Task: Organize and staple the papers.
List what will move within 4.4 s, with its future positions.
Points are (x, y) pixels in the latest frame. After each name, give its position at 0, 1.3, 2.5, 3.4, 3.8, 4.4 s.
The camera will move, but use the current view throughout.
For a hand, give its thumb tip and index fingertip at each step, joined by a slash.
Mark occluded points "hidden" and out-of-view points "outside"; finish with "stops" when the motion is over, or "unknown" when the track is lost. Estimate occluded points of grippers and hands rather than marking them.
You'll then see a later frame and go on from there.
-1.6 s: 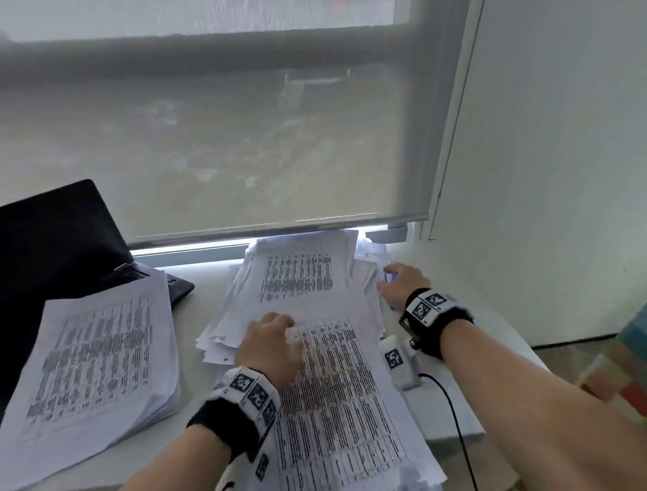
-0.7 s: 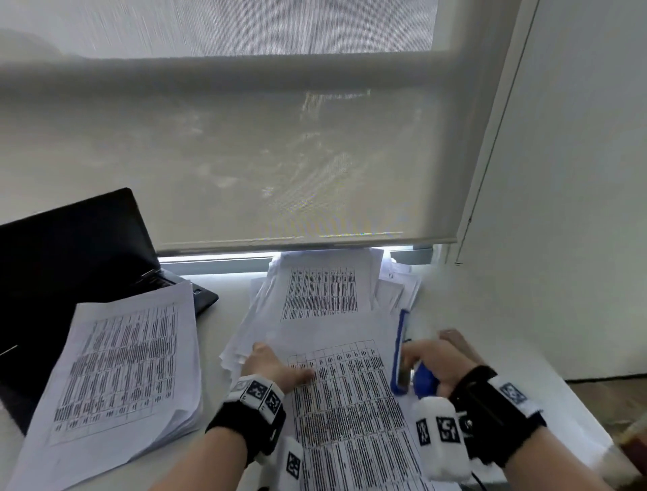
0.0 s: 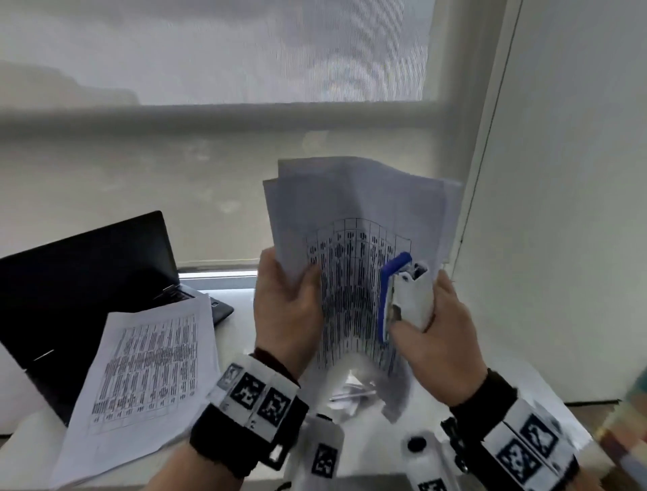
blue and white stapler: (404, 297) (434, 307) (442, 288) (404, 190) (351, 200) (424, 278)
set of printed sheets: (356, 283) (360, 353) (352, 358) (366, 385) (389, 400) (250, 403)
left hand: (316, 267)/(304, 258) (306, 280)/(271, 246) (301, 304)/(299, 284) (324, 314)/(318, 294) (342, 315)/(334, 296) (212, 344)/(206, 343)
right hand: (387, 318)/(397, 308) (411, 316)/(428, 312) (420, 294)/(435, 269) (381, 159)/(396, 163) (322, 179)/(339, 189) (407, 254)/(412, 262)

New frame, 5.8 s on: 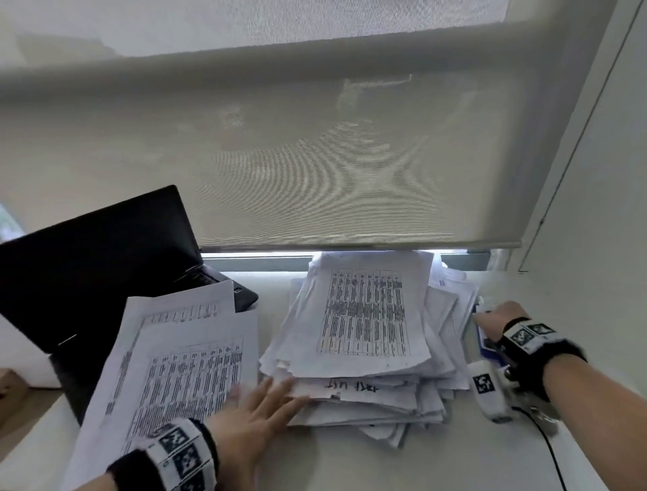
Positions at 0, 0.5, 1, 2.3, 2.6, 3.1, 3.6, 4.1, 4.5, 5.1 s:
brown metal stapler: (541, 415) (541, 415) (531, 389) (393, 402) (359, 405) (322, 381) (377, 396) (371, 389) (374, 389) (364, 369)
set of printed sheets: (182, 390) (158, 385) (151, 388) stops
set of printed sheets: (364, 312) (364, 312) (367, 315) outside (383, 479) (384, 484) (386, 483) (381, 480) (387, 473) (370, 473)
left hand: outside/(309, 390) (226, 418)/(265, 355) (345, 377)/(343, 375) (374, 484)/(347, 387) (374, 483)/(322, 379) (352, 477)/(314, 377) outside/(346, 386) (361, 463)/(334, 385) (348, 429)/(320, 370) (348, 436)/(334, 373)
right hand: (477, 320)/(488, 330) (497, 347)/(520, 350) (514, 392)/(532, 395) (385, 408)/(392, 373) (353, 400)/(359, 374) (323, 371)/(337, 358) (373, 387)/(382, 371) (368, 381)/(378, 362) (369, 385)/(376, 366) (363, 359)/(374, 350)

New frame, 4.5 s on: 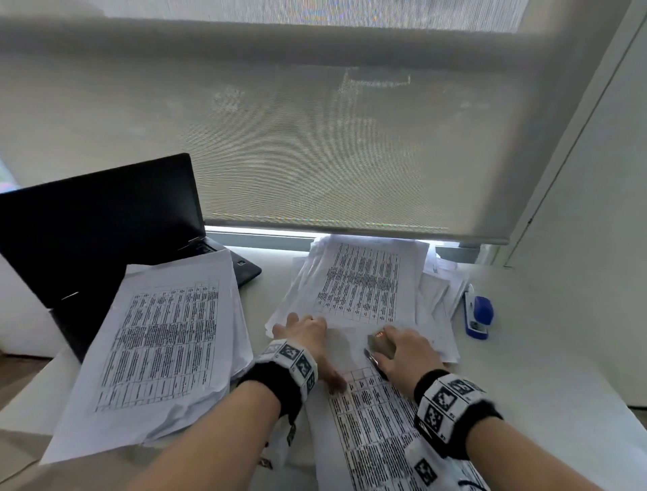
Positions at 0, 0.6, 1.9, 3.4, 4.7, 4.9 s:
brown metal stapler: (379, 350) (369, 334) (407, 323) hidden (615, 359) (615, 359)
set of printed sheets: (384, 425) (369, 426) (385, 417) outside (402, 441) (403, 434)
left hand: (349, 388)/(323, 338) (349, 396)/(336, 342) (346, 394)/(335, 341) (377, 399)/(381, 369) (374, 388)/(360, 360) (370, 389)/(359, 349)
right hand: (370, 351)/(376, 337) (364, 330)/(373, 323) (397, 315)/(407, 310) outside (493, 311)/(499, 302) (462, 309)/(468, 304)

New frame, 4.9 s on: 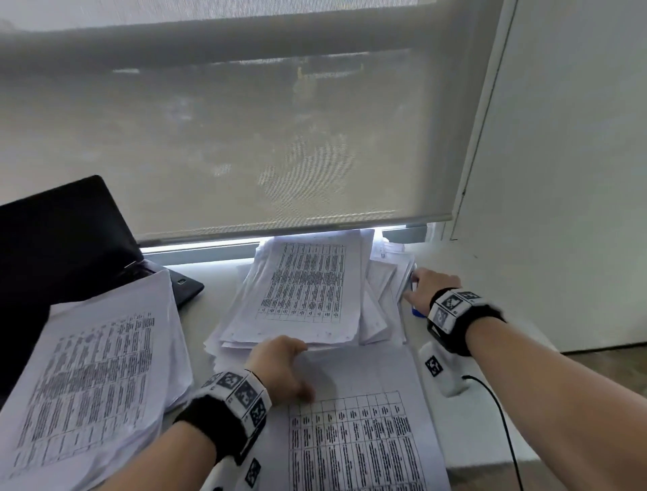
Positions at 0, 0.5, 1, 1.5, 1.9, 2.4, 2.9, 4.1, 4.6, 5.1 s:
blue and white stapler: (416, 296) (420, 254) (369, 341) (365, 363) (411, 310) (400, 374) (423, 318) (422, 301) (407, 369) (429, 474)
set of printed sheets: (354, 430) (352, 432) (351, 436) (343, 440) (354, 440) (354, 445) (359, 417) (336, 427) (322, 461) (278, 408)
left hand: (316, 391)/(305, 350) (317, 396)/(310, 364) (317, 397)/(308, 366) (317, 399)/(306, 370) (318, 402)/(313, 361) (316, 383)/(315, 366) (296, 330)/(278, 310) (259, 299)/(246, 315) (241, 353)/(227, 361) (188, 337)/(175, 342)
right hand: (404, 291)/(412, 285) (435, 251)/(442, 243) (387, 344)/(385, 323) (368, 378)/(371, 350) (402, 311)/(418, 312) (404, 395)/(392, 362) (426, 356)/(415, 332) (415, 349)/(402, 296) (402, 405)/(392, 368) outside/(423, 477)

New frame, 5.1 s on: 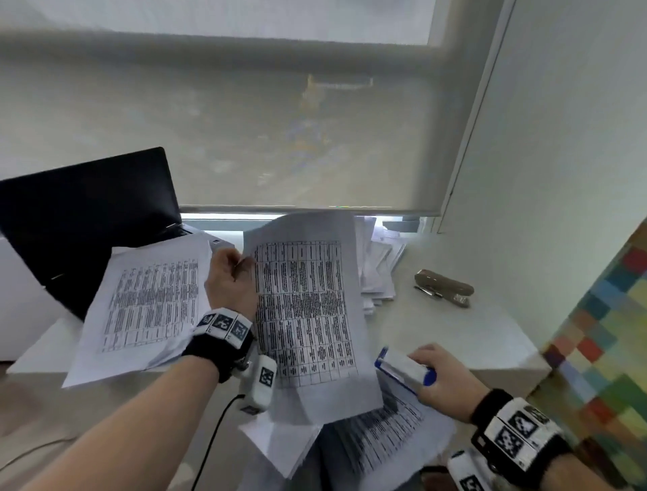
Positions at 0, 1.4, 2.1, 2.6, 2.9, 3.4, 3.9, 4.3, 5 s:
blue and white stapler: (405, 370) (313, 413) (335, 317) (355, 259) (337, 280) (376, 148) (384, 209) (391, 216) (438, 187)
set of printed sheets: (305, 314) (269, 288) (248, 283) (310, 314) (302, 335) (323, 180) (335, 232) (338, 238) (340, 264)
left hand: (247, 259)/(241, 258) (204, 242)/(200, 245) (188, 244)/(182, 248) (246, 249)/(251, 260) (260, 291)/(259, 265) (275, 155)/(260, 139) (313, 213)/(276, 192) (307, 209)/(283, 200) (307, 228)/(306, 215)
right hand: (413, 390)/(402, 367) (344, 415)/(318, 402) (342, 338)/(320, 312) (350, 269)/(348, 259) (334, 287)/(334, 281) (371, 180)/(368, 147) (381, 238)/(372, 201) (387, 239)/(378, 203) (411, 201)/(434, 180)

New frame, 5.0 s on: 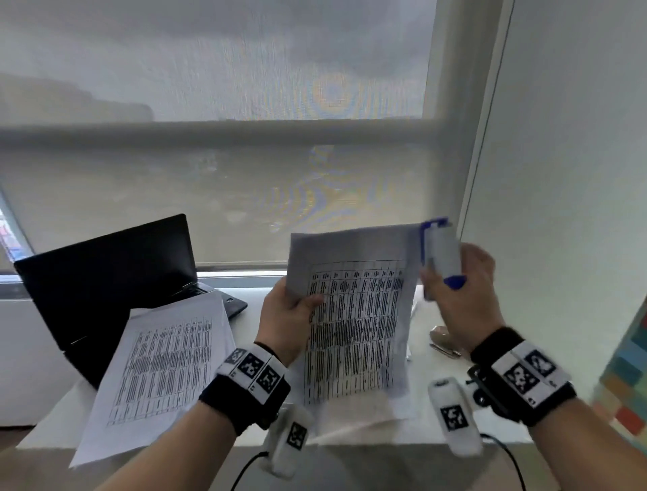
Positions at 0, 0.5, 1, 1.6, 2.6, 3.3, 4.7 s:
blue and white stapler: (442, 255) (389, 182) (332, 174) (368, 233) hidden (414, 313) (414, 313)
brown metal stapler: (445, 342) (445, 342) (445, 342) (445, 342) (445, 342) (443, 335) (394, 322)
set of printed sheets: (352, 329) (380, 346) (381, 343) (301, 352) (178, 376) stops
set of printed sheets: hidden hidden hidden hidden (332, 300) (338, 319) (348, 399)
left hand: (318, 295)/(317, 283) (346, 301)/(346, 286) (338, 293)/(335, 277) (263, 308)/(260, 302) (344, 352)/(340, 349) (271, 418)/(277, 367) (328, 384)/(324, 361)
right hand: (417, 269)/(438, 245) (365, 177)/(387, 167) (308, 175)/(332, 164) (353, 226)/(363, 223) (404, 303)/(417, 309) (453, 354)/(458, 341) (394, 330)/(399, 333)

